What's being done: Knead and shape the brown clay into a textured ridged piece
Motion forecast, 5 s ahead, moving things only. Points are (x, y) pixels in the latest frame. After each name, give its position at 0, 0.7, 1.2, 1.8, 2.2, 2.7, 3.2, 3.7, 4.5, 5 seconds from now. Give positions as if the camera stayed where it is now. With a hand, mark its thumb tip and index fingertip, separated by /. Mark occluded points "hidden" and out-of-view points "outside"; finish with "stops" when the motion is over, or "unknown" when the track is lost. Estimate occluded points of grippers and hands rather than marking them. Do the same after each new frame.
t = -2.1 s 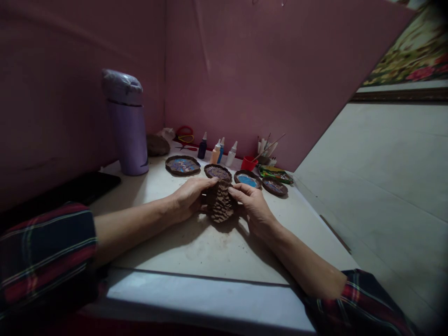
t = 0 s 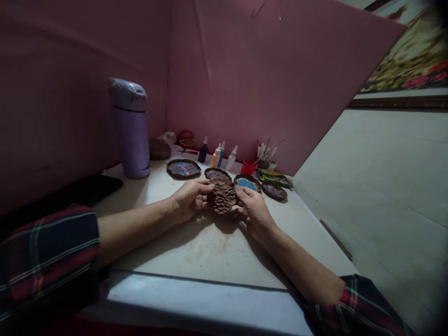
left hand: (218, 188)/(224, 183) (215, 190)/(222, 180) (215, 190)/(220, 181) (220, 189)/(224, 180) (224, 191)/(226, 191) (227, 197)/(227, 193) (224, 195)/(227, 191) (226, 196)/(223, 192) (218, 183)/(225, 187) (220, 183)/(229, 188)
right hand: (235, 184)/(232, 191) (228, 194)/(228, 191) (230, 191)/(230, 192) (234, 185)/(229, 192) (235, 186)/(233, 192) (235, 186)/(232, 193) (233, 187)/(231, 193) (231, 189)/(228, 194) (231, 188)/(230, 188) (230, 193)/(231, 191)

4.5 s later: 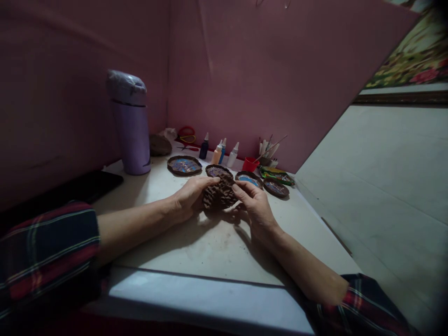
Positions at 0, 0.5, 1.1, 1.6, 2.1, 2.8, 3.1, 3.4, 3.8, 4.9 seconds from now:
left hand: (221, 180)/(228, 184) (222, 180)/(231, 185) (226, 189)/(230, 185) (227, 190)/(227, 184) (225, 186)/(231, 183) (226, 183)/(234, 186) (224, 183)/(233, 186) stops

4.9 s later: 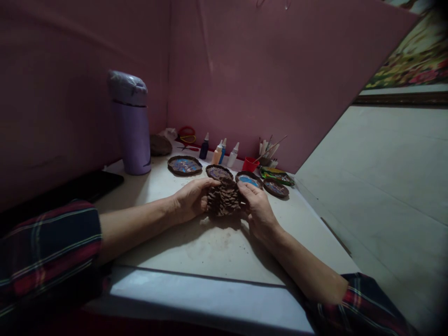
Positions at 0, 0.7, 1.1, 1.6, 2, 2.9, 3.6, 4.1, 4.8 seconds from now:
right hand: (238, 182)/(234, 188) (235, 187)/(238, 191) (232, 193)/(234, 191) (238, 181)/(233, 187) (238, 184)/(235, 187) (234, 186)/(233, 189) (237, 184)/(234, 186) (233, 188)/(232, 192) (231, 189)/(233, 192)

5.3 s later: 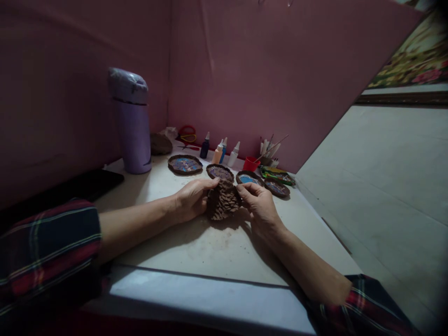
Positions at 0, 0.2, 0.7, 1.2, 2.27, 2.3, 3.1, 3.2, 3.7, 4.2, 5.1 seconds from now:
brown textured clay piece: (224, 201) (223, 201) (224, 200) (224, 202) (218, 200) stops
left hand: (222, 182)/(232, 182) (222, 182)/(232, 183) (222, 181)/(233, 183) (224, 183)/(234, 185) (223, 194)/(229, 187) (224, 193)/(229, 188) (225, 192)/(227, 187) (224, 193)/(226, 188) (226, 183)/(227, 187) (224, 189)/(223, 187) (221, 189)/(223, 187)
right hand: (237, 185)/(238, 190) (235, 186)/(237, 191) (239, 183)/(234, 187) (236, 185)/(235, 190) (233, 188)/(226, 187) (234, 187)/(226, 187) (231, 188)/(225, 189) (230, 189)/(224, 190) (233, 187)/(227, 189) (232, 189)/(224, 190) (232, 190)/(225, 185)

